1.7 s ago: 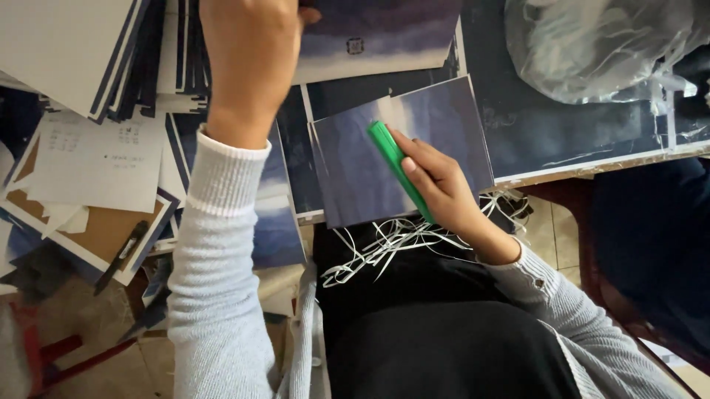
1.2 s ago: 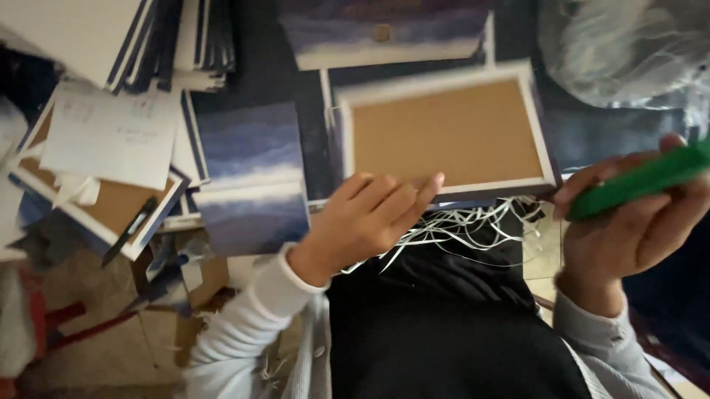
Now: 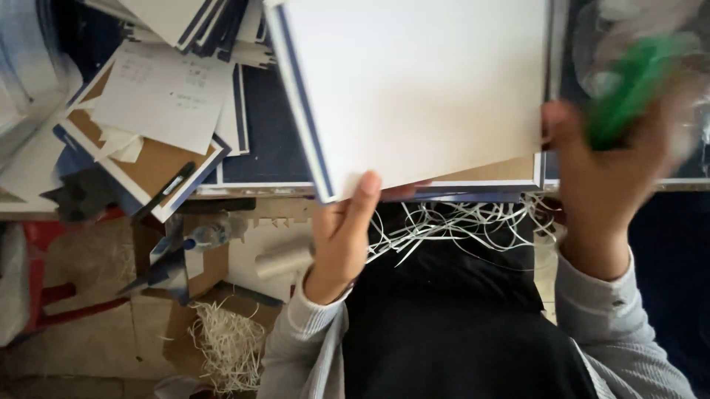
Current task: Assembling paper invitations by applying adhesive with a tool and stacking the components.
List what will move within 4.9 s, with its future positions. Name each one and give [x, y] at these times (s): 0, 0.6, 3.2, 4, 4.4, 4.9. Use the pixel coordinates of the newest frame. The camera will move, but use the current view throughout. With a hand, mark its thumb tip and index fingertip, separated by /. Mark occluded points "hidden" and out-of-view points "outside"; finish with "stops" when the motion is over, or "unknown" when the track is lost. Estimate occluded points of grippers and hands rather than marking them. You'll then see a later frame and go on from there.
green plastic tool: [629, 91] [437, 210] hidden [549, 170] [531, 136] [531, 135]
blue gatefold invitation card: [413, 89] [505, 117] hidden [451, 166] [447, 135] [446, 135]
blue cover board with brown back: [494, 172] [494, 172] [462, 124] [437, 137] [437, 137] hidden
left hand: [372, 179]/[382, 205] [433, 187]/[428, 201] [453, 157]/[453, 126] [388, 163]/[372, 181] [384, 136]/[371, 152] [383, 134]/[372, 150]
right hand: [540, 112]/[581, 117] [463, 193]/[461, 187] unknown

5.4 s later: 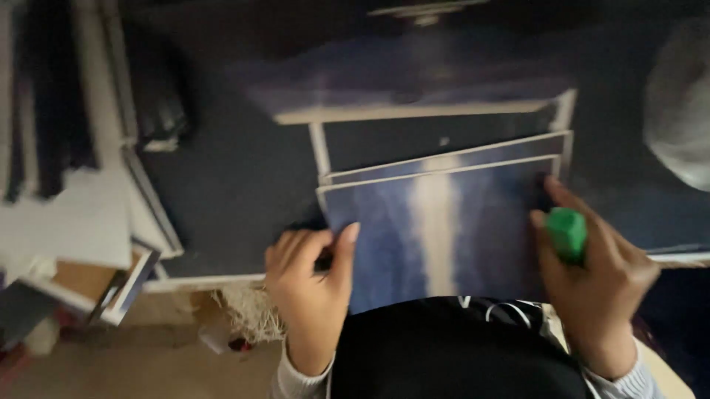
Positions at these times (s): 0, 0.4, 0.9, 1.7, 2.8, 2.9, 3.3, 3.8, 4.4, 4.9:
green plastic tool: [567, 234] [569, 232] [555, 227] [544, 208] [536, 271] [533, 241] [390, 289] [401, 337] [467, 250] outside
blue gatefold invitation card: [438, 235] [438, 237] [441, 235] [442, 235] [442, 237] [439, 238] [435, 250] [429, 257] [396, 285] [444, 280]
left hand: [354, 228]/[338, 247] [350, 224]/[337, 250] [354, 222]/[342, 245] [379, 248]/[329, 246] [384, 247]/[322, 258] [389, 255]/[322, 259] [309, 261]/[315, 265] [328, 297]/[297, 260] [340, 300]/[324, 307] [360, 283]/[328, 272]
right hand: [541, 212]/[559, 190] [535, 205]/[556, 187] [536, 214]/[554, 184] [539, 218]/[556, 179] [552, 256]/[520, 246] [566, 235]/[524, 224] [414, 264]/[354, 276] [376, 344]/[351, 341] [433, 269]/[502, 231] [688, 342]/outside

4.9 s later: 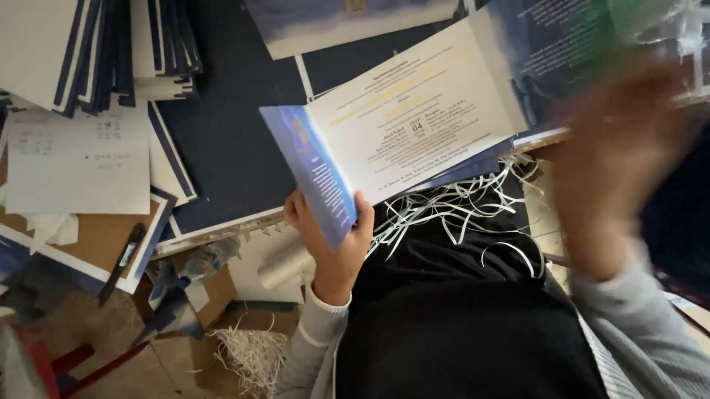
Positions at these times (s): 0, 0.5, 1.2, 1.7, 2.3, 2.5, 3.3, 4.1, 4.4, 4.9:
green plastic tool: [605, 55] [439, 38] [645, 36] [378, 106] [649, 75] [553, 108] [443, 160] [457, 98] [488, 77] [351, 248]
blue gatefold invitation card: [410, 116] [404, 105] [457, 104] [450, 118] [450, 118] hidden hidden hidden hidden hidden
blue gatefold invitation card: hidden hidden hidden hidden hidden hidden [50, 64] [4, 51] outside [286, 17]
blue cover board with brown back: [349, 22] [349, 22] [349, 22] outside [420, 50] [416, 123] [411, 133] stops
left hand: [354, 193]/[325, 182] [360, 189]/[331, 178] [402, 204]/[353, 143] outside [367, 75]/[390, 63] [404, 192]/[407, 140] [11, 134]/[37, 125] outside outside [299, 153]/[271, 122]
right hand: [595, 99]/[601, 64] [445, 91]/[432, 65] [631, 57]/[626, 54] [399, 121]/[384, 101] [667, 73]/[641, 79] [528, 122]/[544, 90] [417, 115]/[416, 108] [448, 45]/[438, 41] [470, 43]/[451, 29] [354, 173]/[357, 160]

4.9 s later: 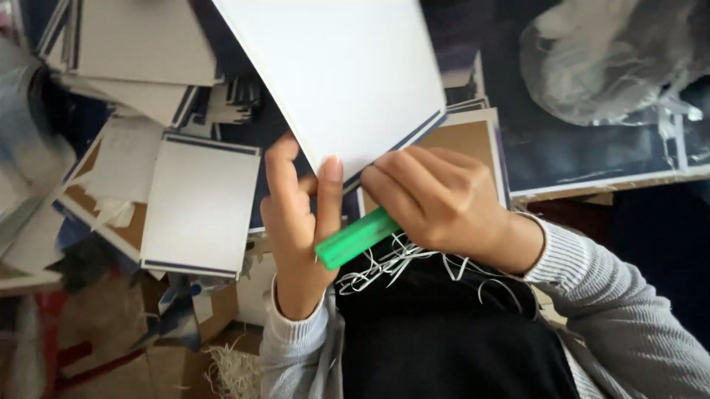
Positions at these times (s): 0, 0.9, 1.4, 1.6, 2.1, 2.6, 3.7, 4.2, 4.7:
green plastic tool: [358, 237] [682, 193] [556, 263] [522, 281] [567, 170] [637, 239] [499, 167] stops
blue gatefold invitation card: [338, 72] [252, 172] [128, 220] [240, 236] [416, 224] [491, 289] [411, 168] stops
blue cover board with brown back: [455, 150] [455, 150] [455, 150] [455, 150] [455, 150] [425, 151] hidden hidden hidden
white tape backing strip: hidden [507, 167] [617, 200] [604, 256] hidden hidden hidden hidden hidden
left hand: [331, 161]/[314, 140] [201, 206]/[165, 187] [90, 266]/[67, 267] [194, 326]/[208, 316] [388, 272]/[365, 254] [423, 194]/[419, 153] [348, 177]/[342, 198] [348, 176]/[340, 192] [349, 168]/[344, 186]
right hand: [368, 179]/[372, 173] [640, 179]/[667, 172] [579, 290]/[582, 275] [510, 325]/[496, 292] [531, 211]/[537, 176] [589, 269]/[615, 195] [480, 168]/[487, 135] [482, 167]/[488, 138] [483, 167]/[490, 141]

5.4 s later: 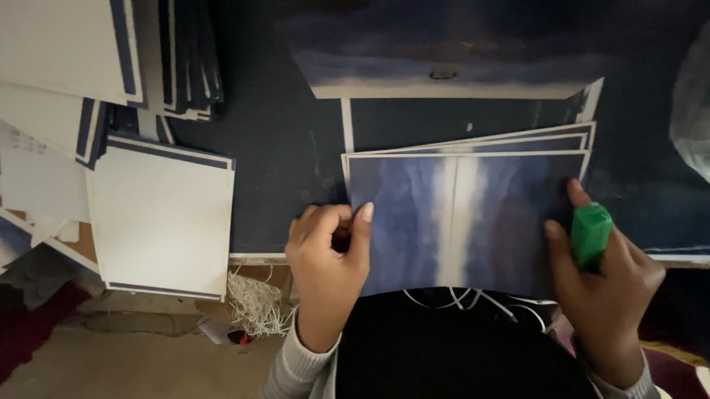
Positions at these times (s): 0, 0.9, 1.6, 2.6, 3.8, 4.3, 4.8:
green plastic tool: [590, 235] [570, 216] [625, 222] [534, 246] [338, 270] [472, 261] outside
blue gatefold invitation card: [457, 224] [452, 219] [457, 213] [454, 218] [445, 223] [448, 233] [485, 248]
left hand: [369, 209]/[357, 230] [370, 210]/[354, 230] [380, 220]/[339, 229] [389, 229]/[334, 236] [337, 333]/[288, 289] [416, 279]/[378, 212] [391, 292]/[427, 295]
right hand: [554, 219]/[579, 189] [550, 210]/[569, 175] [551, 246]/[568, 245] [565, 238]/[521, 224] [374, 241]/[322, 251] [434, 278]/[494, 238] [701, 321]/outside

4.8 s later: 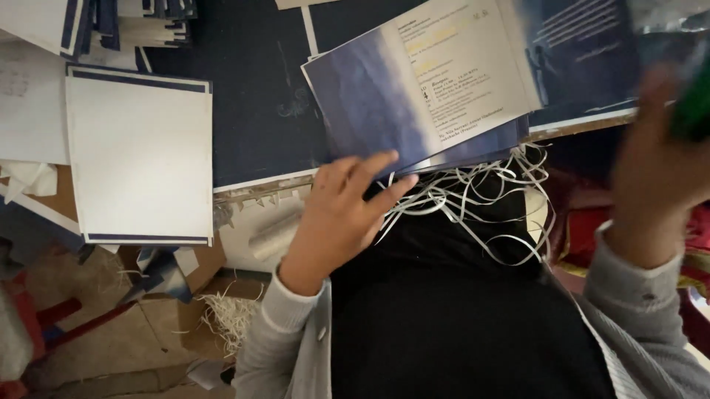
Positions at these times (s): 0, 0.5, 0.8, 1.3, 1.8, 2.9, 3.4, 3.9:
green plastic tool: [690, 111] [437, 107] [485, 89] [495, 35] [423, 81] [376, 103] [377, 104] [693, 131]
blue gatefold invitation card: [444, 78] [428, 83] [435, 83] [405, 75] [409, 73] [428, 71] [428, 71] hidden
blue cover board with brown back: outside outside outside outside outside outside outside [437, 91]
left hand: [375, 187]/[407, 170] [422, 233]/[445, 219] [446, 161]/[444, 105] [342, 156]/[308, 133] [354, 164]/[306, 147] outside outside [419, 145]/[440, 124]
right hand: [637, 106]/[663, 71] [417, 123]/[412, 105] [499, 82]/[467, 84] [484, 74]/[493, 44] [417, 133]/[412, 121] [409, 113]/[380, 101] [405, 114]/[380, 97] [642, 114]/[604, 150]

